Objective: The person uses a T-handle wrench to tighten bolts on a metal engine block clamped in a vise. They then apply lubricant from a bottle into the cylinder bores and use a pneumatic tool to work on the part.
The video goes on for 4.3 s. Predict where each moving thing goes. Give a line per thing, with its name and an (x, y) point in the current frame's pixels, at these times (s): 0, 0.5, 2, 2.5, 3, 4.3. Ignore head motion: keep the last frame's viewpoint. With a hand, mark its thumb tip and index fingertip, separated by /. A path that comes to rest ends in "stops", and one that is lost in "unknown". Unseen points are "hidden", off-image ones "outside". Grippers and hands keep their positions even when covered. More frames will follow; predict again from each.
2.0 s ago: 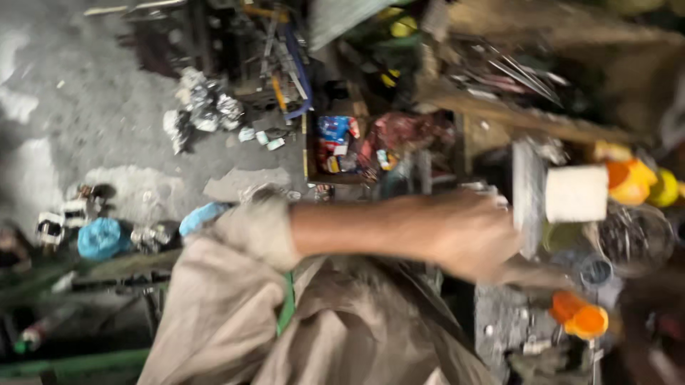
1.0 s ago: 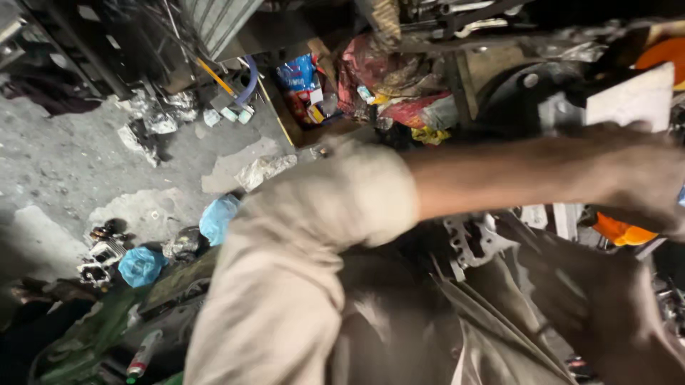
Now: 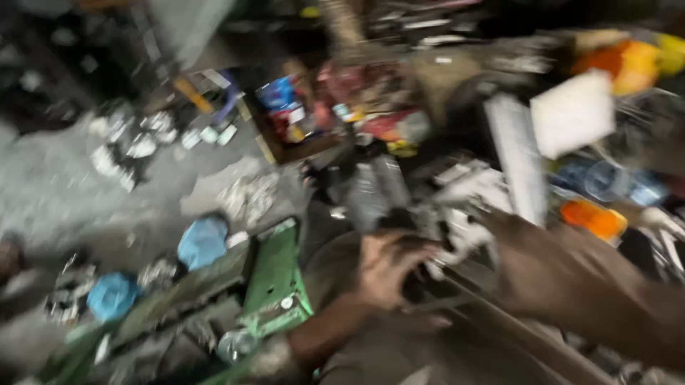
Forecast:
steel T-handle tool shaft: (484, 214) hidden (485, 233) (500, 232) (460, 195) (476, 211)
thin steel crossbar rod: (444, 304) hidden (491, 325) (459, 305) (436, 277) (433, 295)
left hand: (444, 310)/(437, 250) (622, 227)/(632, 217) (302, 232)/(300, 219) (344, 225)/(331, 216) (448, 299)/(439, 256) (446, 320)/(436, 235)
right hand: (491, 274)/(497, 250) (499, 218)/(484, 213) (501, 266)/(505, 242) (522, 266)/(505, 228) (490, 259)/(504, 245) (506, 263)/(509, 254)

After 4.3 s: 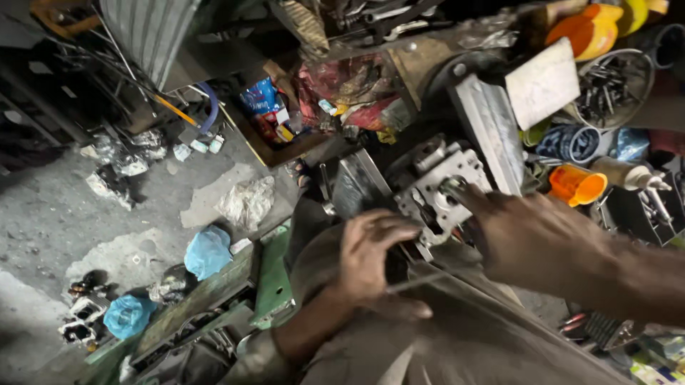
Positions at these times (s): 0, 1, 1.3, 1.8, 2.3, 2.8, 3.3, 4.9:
steel T-handle tool shaft: (462, 192) (469, 206) (460, 199) (494, 221) (480, 213) (486, 220) (491, 226) (495, 228)
thin steel crossbar rod: (428, 279) (447, 262) (435, 273) (516, 255) (454, 252) (487, 238) (523, 223) (572, 224)
left hand: (441, 303)/(423, 222) (418, 282)/(386, 278) (446, 294)/(430, 218) (614, 210)/(592, 155) (409, 265)/(362, 282) (506, 244)/(523, 160) (579, 188)/(514, 163) unknown
right hand: (496, 240)/(499, 230) (496, 240)/(492, 202) (505, 251)/(483, 230) (525, 211)/(493, 215) (494, 235)/(494, 201) (491, 253)/(483, 231) (551, 222)/(539, 205) (564, 226)/(535, 236)

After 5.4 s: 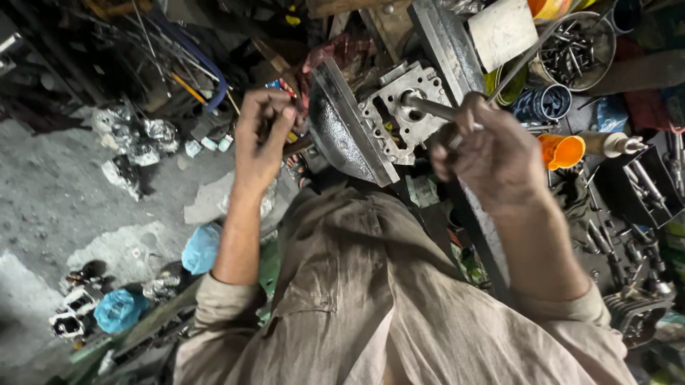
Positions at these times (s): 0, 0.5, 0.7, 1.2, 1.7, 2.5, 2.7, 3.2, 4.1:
steel T-handle tool shaft: (439, 110) (453, 187) (457, 211) (466, 260) (510, 160) (641, 185) (641, 186) (644, 172) (644, 172)
thin steel crossbar rod: (516, 70) (491, 159) (484, 184) (471, 229) (555, 245) hidden hidden hidden hidden
olive green rag: (573, 198) (573, 198) (573, 198) (573, 198) (573, 198) (573, 198) (573, 198) (586, 255) (432, 83)
left hand: (291, 111)/(286, 100) (375, 207)/(381, 199) (397, 255)/(407, 247) (458, 265)/(466, 251) (513, 183)/(509, 187) (638, 184)/(645, 180) (654, 183)/(680, 188) (596, 263)/(616, 252) (385, 206)/(381, 211)
right hand: (483, 106)/(459, 124) (628, 263)/(630, 247) (553, 287)/(558, 271) (484, 264)/(493, 237) (564, 289)/(555, 273) (575, 263)/(577, 257) (561, 246)/(585, 240) (599, 255)/(605, 253) (444, 143)/(436, 118)

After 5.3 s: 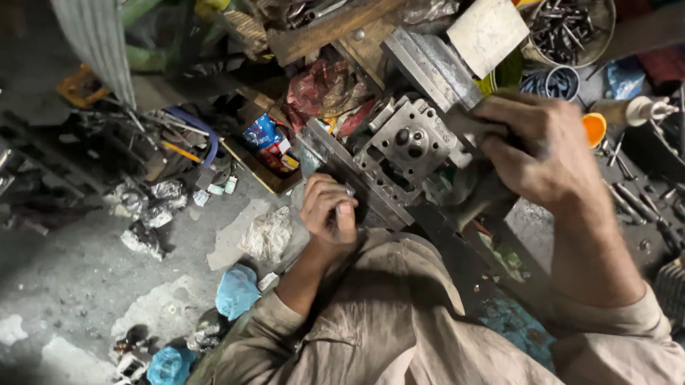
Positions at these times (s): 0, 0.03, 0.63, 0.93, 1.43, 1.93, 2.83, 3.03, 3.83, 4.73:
olive green rag: (476, 150) (476, 145) (459, 209) (410, 137) (409, 133) (428, 114) (395, 218) (404, 210) (506, 233) (527, 203)
left hand: (347, 195)/(347, 198) (346, 193)/(346, 195) (311, 173)/(308, 164) (333, 215)/(318, 212) (329, 231)/(316, 230) (350, 229)/(337, 227) (387, 217)/(397, 206) (402, 222)/(409, 201) (513, 253)/(529, 254) (521, 227)/(530, 220)
right hand: (481, 144)/(456, 135) (490, 136)/(468, 119) (461, 188)/(458, 146) (429, 160)/(423, 138) (429, 146)/(412, 121) (456, 135)/(438, 111) (457, 268)/(442, 249) (444, 238)/(450, 223) (522, 229)/(509, 221) (637, 186)/(646, 187)

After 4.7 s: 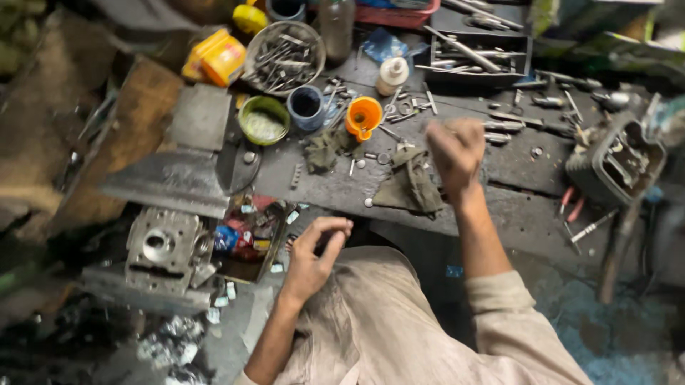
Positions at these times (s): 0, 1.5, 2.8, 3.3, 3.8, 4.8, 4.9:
left hand: (342, 232)/(346, 222) (303, 291)/(312, 289) (280, 306)/(287, 300) (281, 302)/(288, 296) (274, 303)/(282, 296) (232, 325)/(232, 328) (207, 318)/(210, 322)
right hand: (431, 131)/(432, 130) (313, 114)/(309, 98) outside outside outside (251, 5)/(217, 28) (273, 55)/(209, 82)

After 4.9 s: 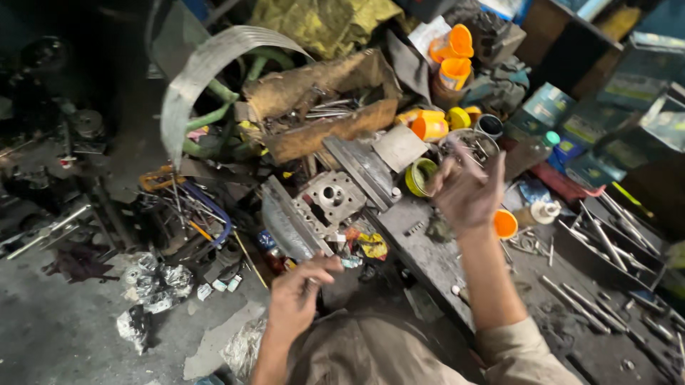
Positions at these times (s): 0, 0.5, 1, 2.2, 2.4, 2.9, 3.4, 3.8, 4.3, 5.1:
small engine valve: (306, 291) (396, 256) (391, 248) (398, 251) (397, 253) (400, 259) (400, 260) (402, 260) (388, 251) (355, 260)
left hand: (325, 273)/(329, 277) (400, 258)/(405, 256) (389, 242)/(397, 246) (408, 256)/(384, 254) (404, 260)/(382, 256) (408, 265)/(383, 264) (410, 267)/(385, 264) (409, 266)/(385, 262) (400, 260)/(374, 258) (362, 270)/(371, 281)
right hand: (505, 153)/(448, 140) (455, 245)/(409, 213) (421, 262)/(402, 232) (415, 285)/(420, 242) (411, 270)/(415, 234) (394, 291)/(413, 252) (393, 293)/(417, 239) (434, 306)/(419, 238) (395, 278)/(398, 256) (372, 263)/(375, 245)

